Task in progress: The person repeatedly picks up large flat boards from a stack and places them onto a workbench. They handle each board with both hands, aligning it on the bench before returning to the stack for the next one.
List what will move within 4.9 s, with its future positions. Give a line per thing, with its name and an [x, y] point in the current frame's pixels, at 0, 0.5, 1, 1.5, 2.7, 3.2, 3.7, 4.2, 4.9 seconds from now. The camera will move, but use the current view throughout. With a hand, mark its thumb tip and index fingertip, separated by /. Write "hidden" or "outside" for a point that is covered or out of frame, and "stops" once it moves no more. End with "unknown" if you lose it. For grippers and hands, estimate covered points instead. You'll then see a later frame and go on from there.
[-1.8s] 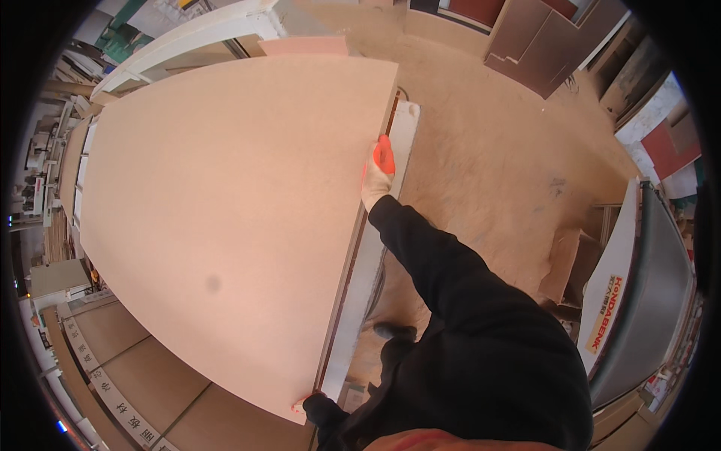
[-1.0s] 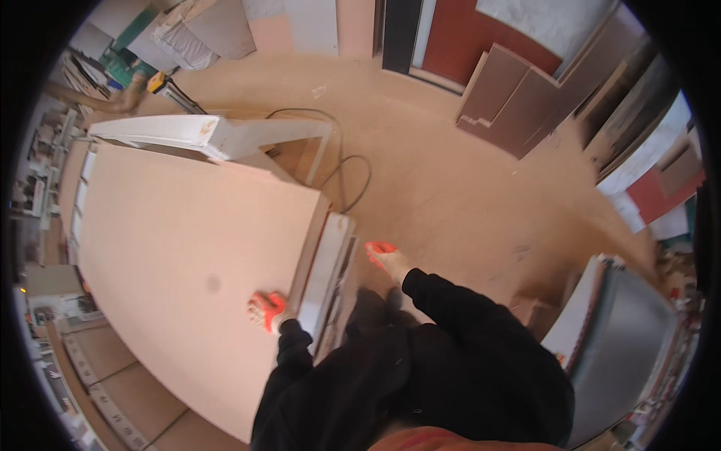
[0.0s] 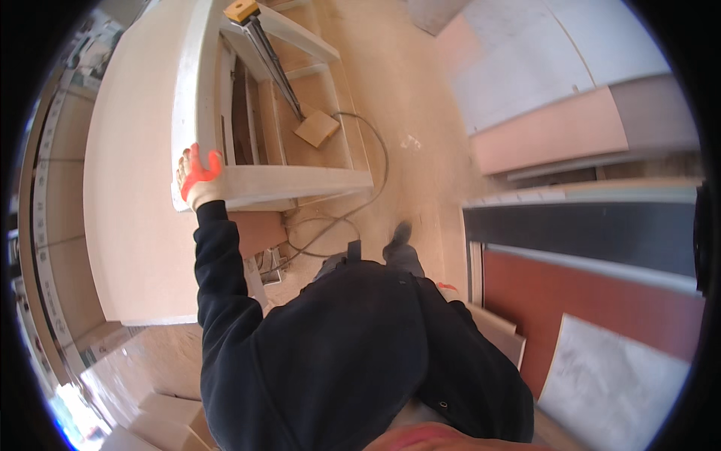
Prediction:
metal post with yellow control box: [270, 62] [270, 62] [264, 46] [308, 18] [318, 6] [318, 8] [316, 10] [317, 12] [315, 3]
left hand: [208, 156]/[189, 146] [202, 171]/[183, 171] [187, 179]/[173, 190] [189, 196]/[178, 205] [189, 211]/[178, 217] [192, 205]/[183, 212] [192, 195]/[182, 201] [190, 186]/[180, 194] [192, 202]/[181, 210]
right hand: [435, 280]/[435, 286] [343, 79]/[342, 75] [259, 58]/[256, 52] [324, 16]/[316, 12] [335, 12]/[327, 18] [336, 20]/[327, 17] stops

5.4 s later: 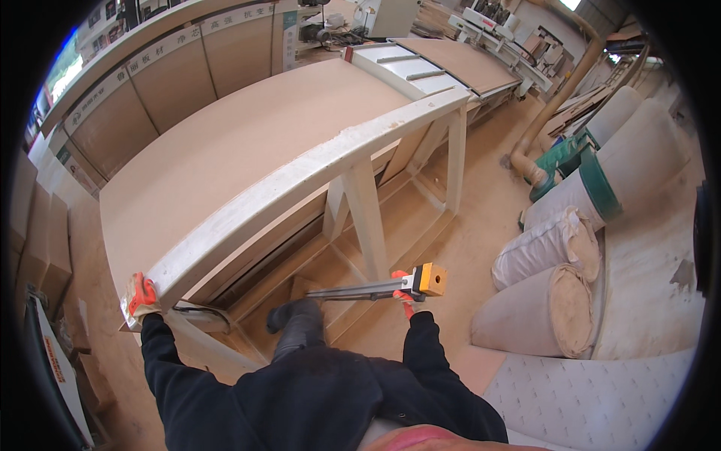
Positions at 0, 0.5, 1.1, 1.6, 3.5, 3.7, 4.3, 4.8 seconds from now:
metal post with yellow control box: [377, 290] [376, 284] [356, 264] [346, 277] stops
left hand: [146, 281]/[138, 273] [150, 279]/[142, 272] [170, 297]/[169, 296] outside [45, 156]/[44, 153] [48, 136]/[45, 133] [49, 139]/[47, 135] unknown
right hand: [401, 285]/[398, 275] [390, 284]/[397, 266] [357, 257]/[361, 251] [194, 416]/[206, 419] [37, 135]/[39, 132] unknown

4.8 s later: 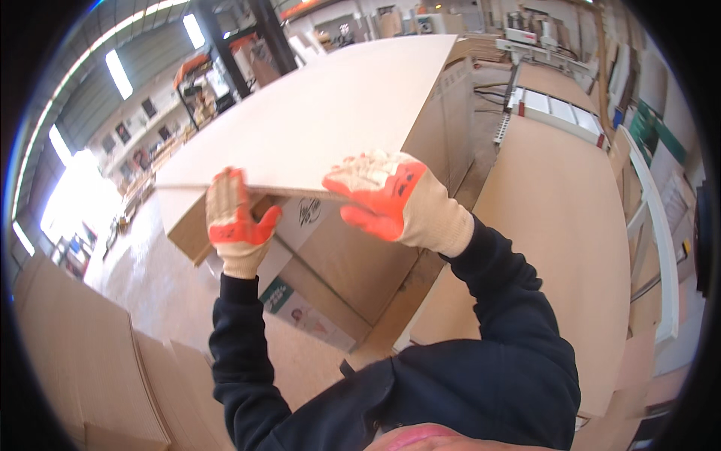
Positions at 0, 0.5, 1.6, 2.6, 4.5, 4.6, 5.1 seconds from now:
large tan fibreboard sheet: [338, 113] [365, 89] [375, 210] [446, 236] [461, 270] [492, 275] [527, 285]
left hand: [269, 208]/[240, 174] [294, 169]/[301, 143] [127, 336]/[144, 308] [196, 369]/[176, 355] [232, 299]/[232, 277] [269, 306]/[277, 293] [306, 355]/[304, 363]
right hand: [351, 211]/[331, 178] [376, 175]/[367, 160] [692, 292]/[685, 271] [642, 312]/[633, 295] [502, 443]/[493, 431] [529, 448]/[524, 436] [495, 425]/[500, 426]

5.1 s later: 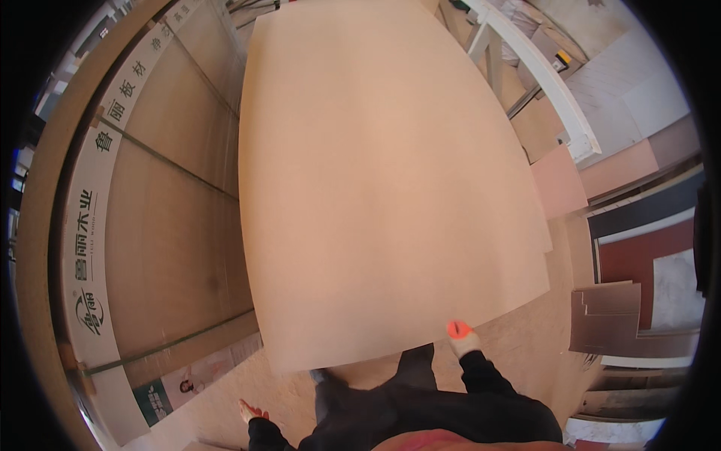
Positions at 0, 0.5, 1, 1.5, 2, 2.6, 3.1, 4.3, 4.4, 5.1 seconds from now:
large tan fibreboard sheet: [377, 169] [372, 168] [380, 159] [378, 169] [354, 123] [485, 433] stops
large tan fibreboard sheet: hidden hidden hidden hidden hidden hidden hidden [106, 199] [121, 198] [180, 195]
left hand: [236, 398]/[244, 401] [272, 357]/[285, 348] [265, 330]/[278, 324] [277, 316]/[289, 308] [264, 313]/[252, 309] [127, 402]/[109, 403] [115, 416]/[99, 422] unknown
right hand: [449, 326]/[454, 321] [448, 246]/[456, 233] [449, 213]/[457, 201] [449, 202]/[457, 191] [387, 172]/[389, 172] unknown

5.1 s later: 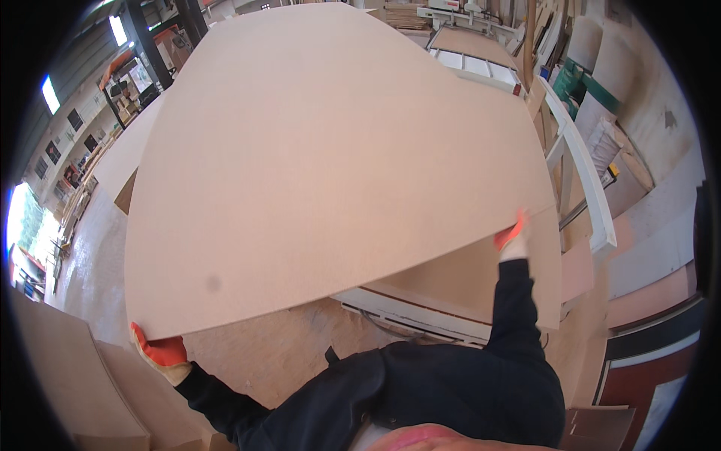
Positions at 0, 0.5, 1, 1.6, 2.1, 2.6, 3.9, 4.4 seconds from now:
large tan fibreboard sheet: [332, 147] [290, 177] [330, 201] [439, 217] [425, 205] [457, 198] [314, 116] [314, 116]
large tan fibreboard sheet: hidden hidden hidden hidden hidden hidden [200, 95] [167, 113]
left hand: [132, 325]/[137, 302] [153, 348]/[147, 337] [146, 275]/[143, 263] [266, 317]/[271, 323] [283, 307]/[295, 305] [306, 279]/[316, 280] [248, 226]/[237, 214] [198, 207]/[185, 199]
right hand: [518, 206]/[511, 199] [422, 292]/[401, 284] [422, 351]/[403, 346] [432, 346]/[427, 356] [455, 278]/[466, 268] [469, 250]/[478, 244] [341, 177]/[344, 185] [119, 203]/[119, 198]

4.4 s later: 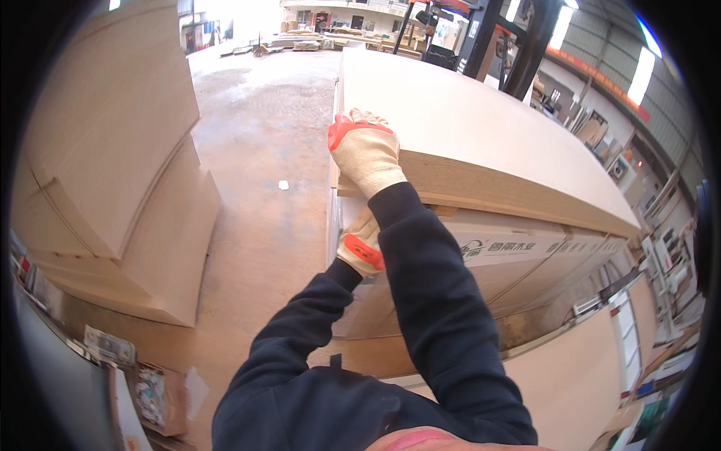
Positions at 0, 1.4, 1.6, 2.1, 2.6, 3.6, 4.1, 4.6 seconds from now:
large tan fibreboard sheet: [473, 118] [552, 246] [498, 304] [501, 351] [495, 363] [479, 413] [494, 442] [493, 435]
left hand: [395, 245]/[395, 219] [386, 438]/[451, 409] [174, 245]/[231, 246] [180, 253]/[205, 239] [206, 325]/[231, 310] [321, 274]/[335, 276] [329, 345]/[331, 352] [358, 362]/[359, 363]

